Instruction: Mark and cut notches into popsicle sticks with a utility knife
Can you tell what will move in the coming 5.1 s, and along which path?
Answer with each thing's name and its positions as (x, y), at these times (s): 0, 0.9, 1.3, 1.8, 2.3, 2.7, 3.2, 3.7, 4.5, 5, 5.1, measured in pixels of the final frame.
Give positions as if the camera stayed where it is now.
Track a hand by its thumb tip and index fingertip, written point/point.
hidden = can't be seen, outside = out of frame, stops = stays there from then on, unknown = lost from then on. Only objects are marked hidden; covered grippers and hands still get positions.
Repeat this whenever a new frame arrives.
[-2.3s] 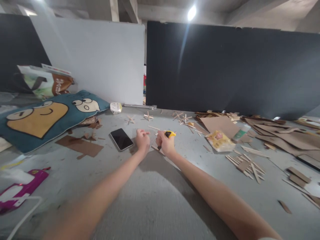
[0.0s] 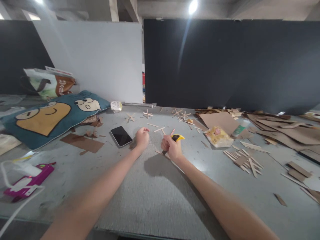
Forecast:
yellow and black utility knife: (174, 139) (184, 137) (182, 142) (176, 147) (172, 151) (170, 152) (168, 149) stops
wooden popsicle stick: (162, 154) (165, 138) (163, 137) (156, 139) (154, 138) stops
left hand: (147, 136)/(149, 132) (149, 137)/(151, 135) (159, 143)/(160, 137) (163, 144)/(160, 136) (162, 144)/(158, 134) (162, 143)/(158, 135) (162, 144)/(157, 136) stops
right hand: (161, 134)/(171, 144) (181, 127)/(180, 139) (188, 135)/(177, 136) (175, 141)/(167, 142) (170, 147)/(161, 144) (167, 148)/(159, 144) (168, 145)/(159, 145) stops

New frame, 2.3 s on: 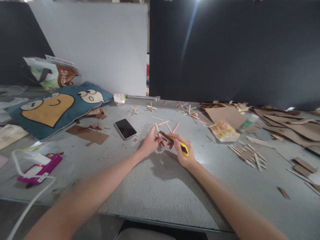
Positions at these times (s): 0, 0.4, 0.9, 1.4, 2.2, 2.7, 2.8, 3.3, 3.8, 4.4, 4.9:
yellow and black utility knife: (178, 143) (175, 144) (173, 141) (173, 142) (172, 142) (172, 141) (172, 142) (172, 141) (169, 144) (167, 140) (165, 140)
left hand: (166, 137)/(161, 128) (167, 136)/(162, 128) (166, 136)/(161, 129) (163, 138)/(160, 130) (163, 139)/(161, 130) (163, 137)/(160, 130) (164, 138)/(161, 130) (165, 136)/(161, 129) (159, 134)/(158, 129) (159, 138)/(160, 127) (158, 140)/(158, 126)
right hand: (175, 140)/(166, 137) (173, 141)/(164, 137) (173, 137)/(163, 137) (172, 138)/(162, 138) (172, 138)/(162, 137) (171, 137)/(161, 136) (172, 137)/(162, 136) (166, 139)/(160, 137) (167, 142)/(163, 141) (166, 141)/(161, 137) (164, 142)/(158, 140)

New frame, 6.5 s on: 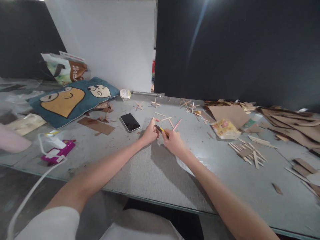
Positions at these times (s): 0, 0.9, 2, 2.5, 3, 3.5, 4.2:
wooden popsicle stick: (154, 124) (156, 124) (156, 124) (157, 125) (155, 123) (156, 121) (159, 117)
left hand: (157, 135)/(160, 122) (158, 134)/(162, 123) (159, 135)/(162, 123) (159, 135)/(163, 123) (157, 136)/(160, 123) (158, 133)/(161, 122) (158, 122)/(160, 119)

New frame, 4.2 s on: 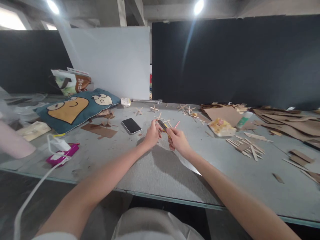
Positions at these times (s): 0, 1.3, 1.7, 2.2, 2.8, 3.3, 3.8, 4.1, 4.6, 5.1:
yellow and black utility knife: (166, 130) (165, 134) (169, 133) (166, 134) (180, 119) (177, 123) (175, 126) (171, 127) (168, 131) (168, 131)
wooden popsicle stick: (158, 119) (160, 124) (160, 127) (160, 125) (160, 124) (167, 130) (163, 124) (162, 125) (156, 122) (156, 123)
left hand: (158, 124)/(160, 121) (157, 129)/(161, 132) (158, 129)/(162, 134) (160, 129)/(162, 133) (158, 128)/(159, 130) (166, 134)/(163, 136) (166, 124)/(163, 128) (166, 124)/(163, 126) (162, 122)/(157, 121) (163, 123)/(158, 122)
right hand: (164, 128)/(166, 135) (163, 132)/(166, 136) (167, 131)/(168, 133) (163, 132)/(164, 136) (175, 122)/(176, 126) (172, 127)/(174, 130) (170, 130)/(173, 135) (167, 131)/(168, 135) (167, 133)/(164, 129) (167, 133)/(164, 130)

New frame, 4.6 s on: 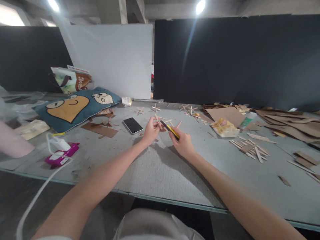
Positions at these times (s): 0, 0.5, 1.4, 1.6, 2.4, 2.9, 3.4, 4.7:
left hand: (165, 122)/(159, 120) (165, 123)/(160, 121) (166, 123)/(160, 123) (166, 123)/(160, 123) (162, 128)/(162, 126) (164, 125)/(161, 124) (165, 123)/(161, 123) (163, 128)/(163, 126)
right hand: (170, 133)/(167, 129) (170, 133)/(166, 130) (170, 133)/(166, 130) (169, 134)/(166, 131) (168, 137)/(166, 137) (168, 135)/(164, 136) (169, 134)/(165, 135) (169, 136)/(166, 139)

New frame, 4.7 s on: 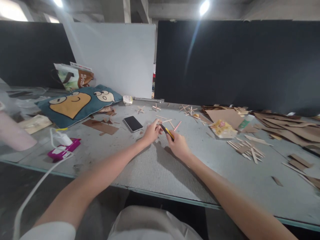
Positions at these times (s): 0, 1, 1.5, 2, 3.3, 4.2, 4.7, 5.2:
yellow and black utility knife: (169, 133) (168, 132) (169, 131) (173, 130) (168, 129) (167, 128) (167, 129) (168, 124)
wooden popsicle stick: (159, 125) (159, 124) (159, 124) (163, 128) (162, 134) (161, 135) (161, 134) (158, 131)
left hand: (162, 127)/(162, 125) (162, 127)/(164, 123) (162, 127)/(164, 123) (166, 132)/(164, 123) (167, 139)/(162, 136) (168, 140)/(162, 136) (166, 139)/(161, 135) (155, 130)/(155, 120)
right hand: (168, 135)/(165, 138) (168, 134)/(166, 139) (168, 134)/(166, 138) (175, 131)/(174, 127) (171, 128)/(169, 132) (167, 131)/(167, 130) (166, 131)/(167, 130) (167, 125)/(167, 124)

